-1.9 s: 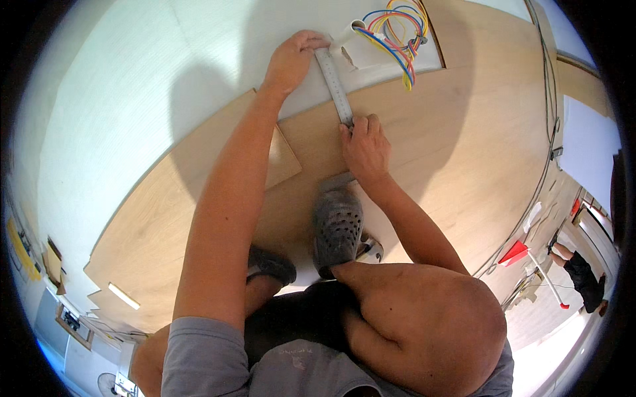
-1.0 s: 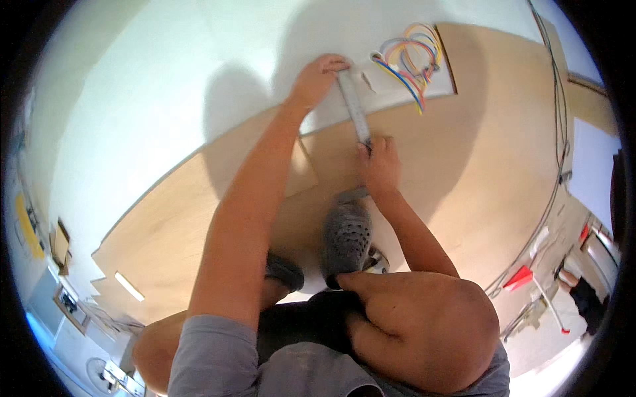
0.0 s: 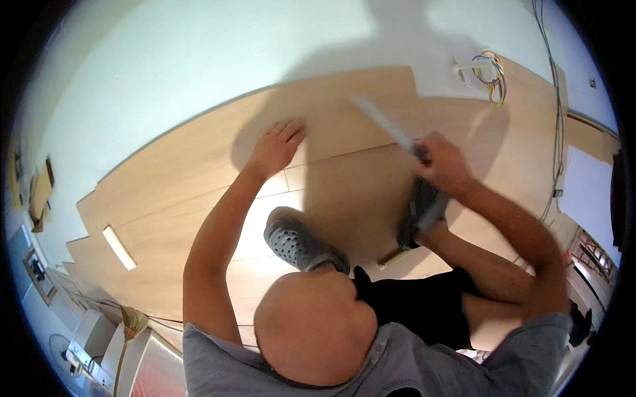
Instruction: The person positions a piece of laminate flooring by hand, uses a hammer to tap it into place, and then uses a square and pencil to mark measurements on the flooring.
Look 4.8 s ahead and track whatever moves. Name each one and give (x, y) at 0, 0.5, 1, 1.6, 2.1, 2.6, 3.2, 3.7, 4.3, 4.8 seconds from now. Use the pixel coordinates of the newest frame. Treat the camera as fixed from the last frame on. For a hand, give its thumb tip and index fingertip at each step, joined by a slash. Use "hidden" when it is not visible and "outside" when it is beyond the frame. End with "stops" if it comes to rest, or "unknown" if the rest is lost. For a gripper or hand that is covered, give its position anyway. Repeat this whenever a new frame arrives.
metal try square: (407, 142) (342, 171) (342, 167) (342, 175) (342, 177) (341, 179) (341, 177) (341, 178) (341, 177) (341, 169)
red pencil: hidden hidden hidden hidden hidden hidden (364, 172) (347, 110) (353, 109) (359, 161)
left hand: (295, 143)/(303, 131) (314, 151)/(332, 138) (313, 142)/(327, 125) (306, 148)/(329, 135) (304, 151)/(329, 140) (306, 152)/(330, 142) (307, 153)/(330, 140) (307, 152)/(330, 139) (306, 152)/(329, 139) (310, 146)/(328, 130)
right hand: (415, 161)/(422, 149) (338, 178)/(352, 173) (339, 176)/(353, 172) (340, 185)/(354, 178) (340, 190)/(353, 182) (340, 190)/(353, 183) (351, 169)/(360, 169) (341, 107)/(343, 111) (342, 109)/(347, 110) (337, 180)/(350, 162)

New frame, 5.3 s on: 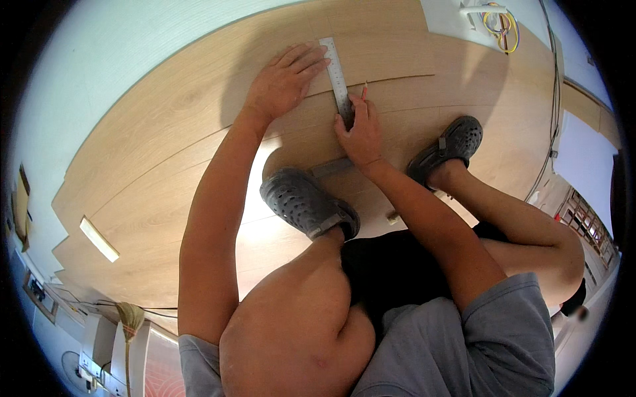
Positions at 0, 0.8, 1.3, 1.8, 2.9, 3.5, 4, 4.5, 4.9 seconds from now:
metal try square: (344, 103) (343, 103) (342, 102) (343, 102) (342, 102) (359, 84) (373, 57) (372, 55) (393, 53)
red pencil: (364, 93) (363, 93) (364, 92) (350, 36) (359, 36) (368, 71) (372, 45) (387, 47) (350, 49)
left hand: (306, 78)/(327, 59) (306, 79)/(326, 59) (307, 81)/(327, 62) (307, 82)/(328, 60) (306, 83)/(327, 61) (307, 95)/(317, 76) (328, 96)/(334, 69) stops
right hand: (342, 117)/(353, 96) (339, 118)/(352, 95) (340, 119)/(352, 97) (345, 34)/(344, 42) (344, 34)/(345, 35) (369, 99)/(364, 76) (386, 64)/(371, 48) (378, 63)/(372, 42) (345, 44)/(341, 51)

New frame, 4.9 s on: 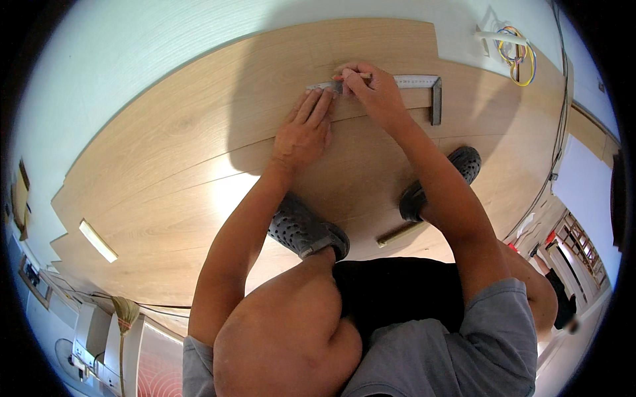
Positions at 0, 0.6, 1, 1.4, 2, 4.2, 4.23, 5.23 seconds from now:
metal try square: (397, 81) (396, 82) (375, 88) (366, 126) (330, 108) (317, 114) stops
red pencil: (352, 76) (346, 76) (394, 71) (374, 104) (352, 104) (329, 94) stops
left hand: (326, 127)/(334, 96) (326, 128)/(334, 97) (327, 125)/(334, 98) (328, 121)/(330, 100) (325, 92)/(325, 59) (313, 97)/(304, 65) stops
right hand: (346, 71)/(342, 77) (339, 72)/(338, 79) (386, 101)/(387, 76) (369, 141)/(370, 114) (330, 125)/(346, 105) (331, 104)/(335, 89) (330, 102)/(334, 87) (332, 91)/(333, 84)

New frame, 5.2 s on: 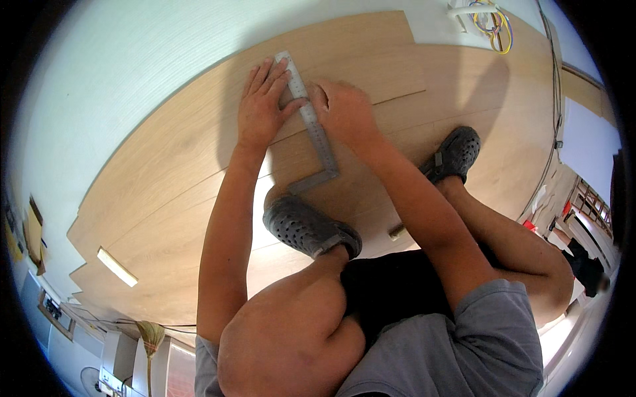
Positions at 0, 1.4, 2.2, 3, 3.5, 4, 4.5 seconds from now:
metal try square: (311, 118) (341, 173) (341, 173) hidden hidden hidden hidden
red pencil: (320, 94) (412, 65) hidden hidden hidden hidden hidden
long laminate flooring plank: (213, 119) (221, 116) (165, 39) hidden outside outside outside
left hand: (301, 101)/(289, 74) (204, 110)/(183, 86) (130, 88)/(131, 103) unknown
right hand: (318, 94)/(318, 88) (391, 88)/(401, 72) outside unknown

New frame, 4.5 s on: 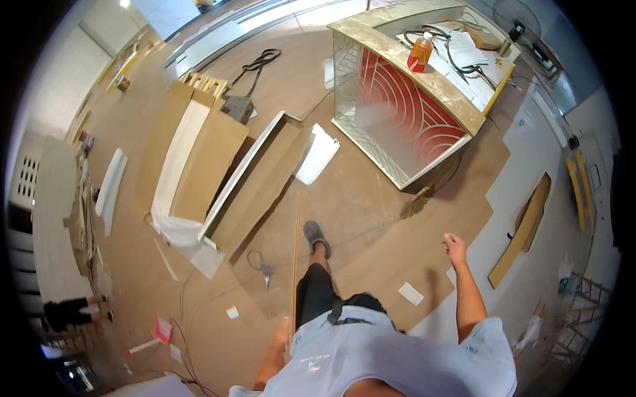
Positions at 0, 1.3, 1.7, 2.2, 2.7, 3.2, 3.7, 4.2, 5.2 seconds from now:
long laminate flooring plank: (295, 278) (267, 121) (250, 94) (243, 47) (269, 14) outside outside outside outside
twisted red and yellow electrical cord: hidden outside (314, 18) (314, 18) (314, 18) (314, 18) (314, 18) hidden hidden
left hand: (283, 315)/(284, 324) (262, 135)/(274, 144) (244, 102)/(252, 111) (237, 51)/(240, 60) (257, 15)/(258, 23) (279, 2)/(280, 5) outside outside outside
right hand: (446, 241)/(443, 244) outside (336, 27)/(339, 24) (315, 58)/(316, 62) (329, 7)/(328, 9) (340, 3)/(338, 5) (347, 2)/(343, 3) outside outside

